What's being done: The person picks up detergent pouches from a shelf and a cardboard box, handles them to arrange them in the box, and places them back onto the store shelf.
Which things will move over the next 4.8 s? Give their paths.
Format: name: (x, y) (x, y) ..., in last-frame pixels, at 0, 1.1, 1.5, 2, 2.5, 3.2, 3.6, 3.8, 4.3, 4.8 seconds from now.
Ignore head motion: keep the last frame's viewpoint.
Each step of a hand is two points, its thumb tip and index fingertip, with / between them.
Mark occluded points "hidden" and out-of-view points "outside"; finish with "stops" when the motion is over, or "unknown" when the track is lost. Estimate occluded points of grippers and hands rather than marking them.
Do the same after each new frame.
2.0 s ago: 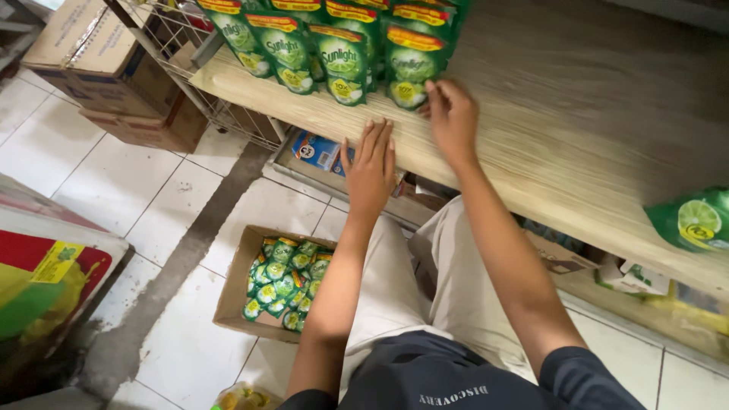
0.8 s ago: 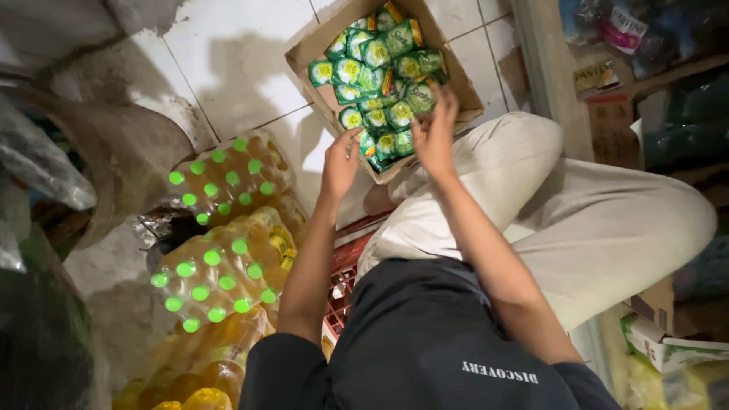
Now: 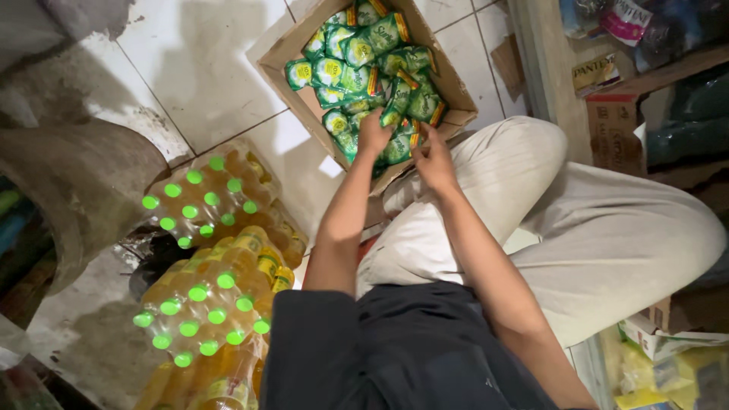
green Sunlight detergent pouch: (396, 101) outside outside outside outside outside outside outside outside outside
left hand: (394, 124)/(384, 107) outside outside outside outside outside outside outside outside outside
right hand: (412, 147)/(425, 122) outside outside outside outside outside outside outside outside outside

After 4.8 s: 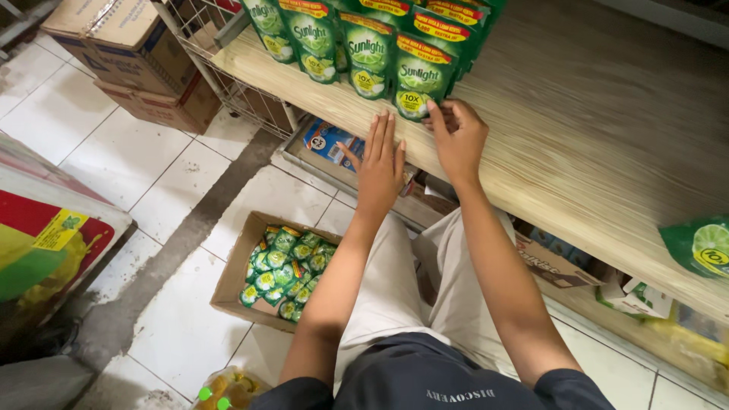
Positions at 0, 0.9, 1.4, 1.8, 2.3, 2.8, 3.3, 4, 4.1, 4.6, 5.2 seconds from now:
green Sunlight detergent pouch: hidden hidden (326, 281) (328, 279) (306, 279) (310, 266) (317, 276) (304, 279) (304, 280) (305, 285) (316, 269)
left hand: (402, 144)/(391, 117) (281, 310)/(271, 293) (328, 288)/(311, 276) (322, 290)/(316, 281) (311, 307)/(308, 286) (289, 296)/(286, 286) (300, 288)/(301, 283) (296, 286)/(296, 283) (296, 287)/(296, 284) (291, 288)/(290, 285) (303, 295)/(300, 289)
right hand: (429, 104)/(431, 108) (316, 258)/(307, 231) (341, 288)/(332, 262) (340, 282)/(334, 257) (327, 254)/(329, 259) (331, 242)/(331, 242) (324, 244)/(325, 246) (314, 283)/(307, 266) (315, 284)/(307, 266) (320, 283)/(319, 268) (324, 260)/(324, 256)

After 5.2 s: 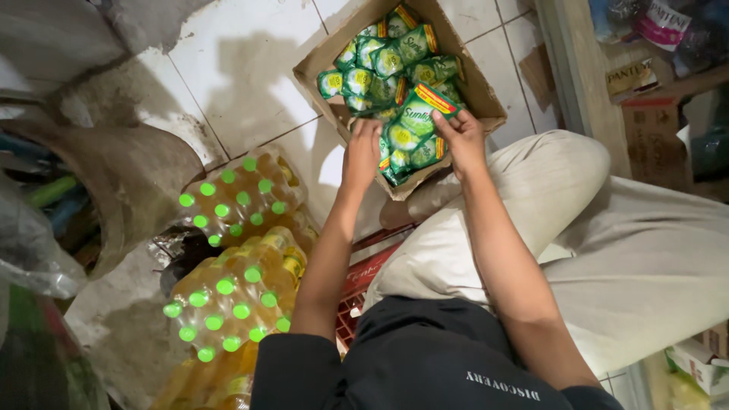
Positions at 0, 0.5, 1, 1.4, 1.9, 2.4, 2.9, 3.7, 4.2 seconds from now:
green Sunlight detergent pouch: (418, 117) (429, 109) (427, 110) (441, 121) (655, 236) hidden hidden hidden hidden
green Sunlight detergent pouch: hidden (377, 94) (389, 102) (383, 107) (497, 138) outside outside outside outside
left hand: (376, 133)/(378, 123) (364, 109)/(358, 77) (385, 123)/(366, 97) (388, 113)/(380, 107) (508, 137)/(512, 123) outside outside outside outside
right hand: (436, 114)/(436, 108) (438, 119)/(440, 111) (438, 123)/(439, 113) (450, 124)/(450, 115) (572, 145)/(580, 124) outside outside outside outside

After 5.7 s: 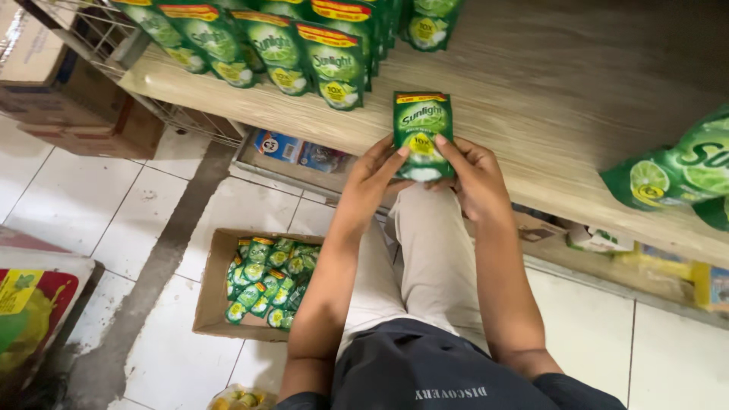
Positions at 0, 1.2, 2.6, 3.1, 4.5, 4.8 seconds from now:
green Sunlight detergent pouch: (421, 134) (443, 62) (425, 41) stops
left hand: (400, 151)/(400, 135) (411, 147)/(414, 128) (397, 150)/(400, 129) (272, 294)/(263, 285) (312, 280)/(299, 283) (315, 280)/(301, 283)
right hand: (441, 142)/(430, 147) (457, 79)/(458, 78) (453, 56)/(492, 13) (259, 258)/(246, 237) (304, 262)/(293, 245) (304, 261)/(295, 244)

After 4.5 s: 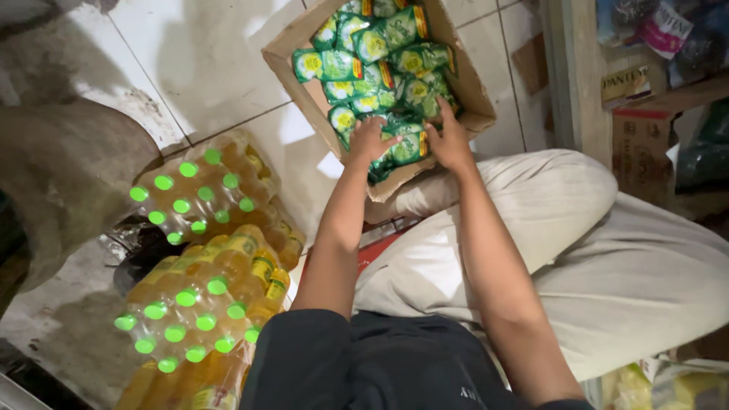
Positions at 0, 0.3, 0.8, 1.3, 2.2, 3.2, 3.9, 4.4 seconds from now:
bunch of green Sunlight pouches: (401, 145) (406, 144) (404, 141) (400, 141) (435, 128) outside outside outside
left hand: (401, 140)/(384, 123) (404, 143)/(386, 126) (402, 144)/(393, 120) (398, 138)/(386, 130) (403, 118)/(397, 100) outside outside outside
right hand: (428, 125)/(439, 93) (430, 126)/(442, 96) (428, 124)/(435, 101) (429, 120)/(443, 101) (459, 127)/(444, 114) outside outside outside

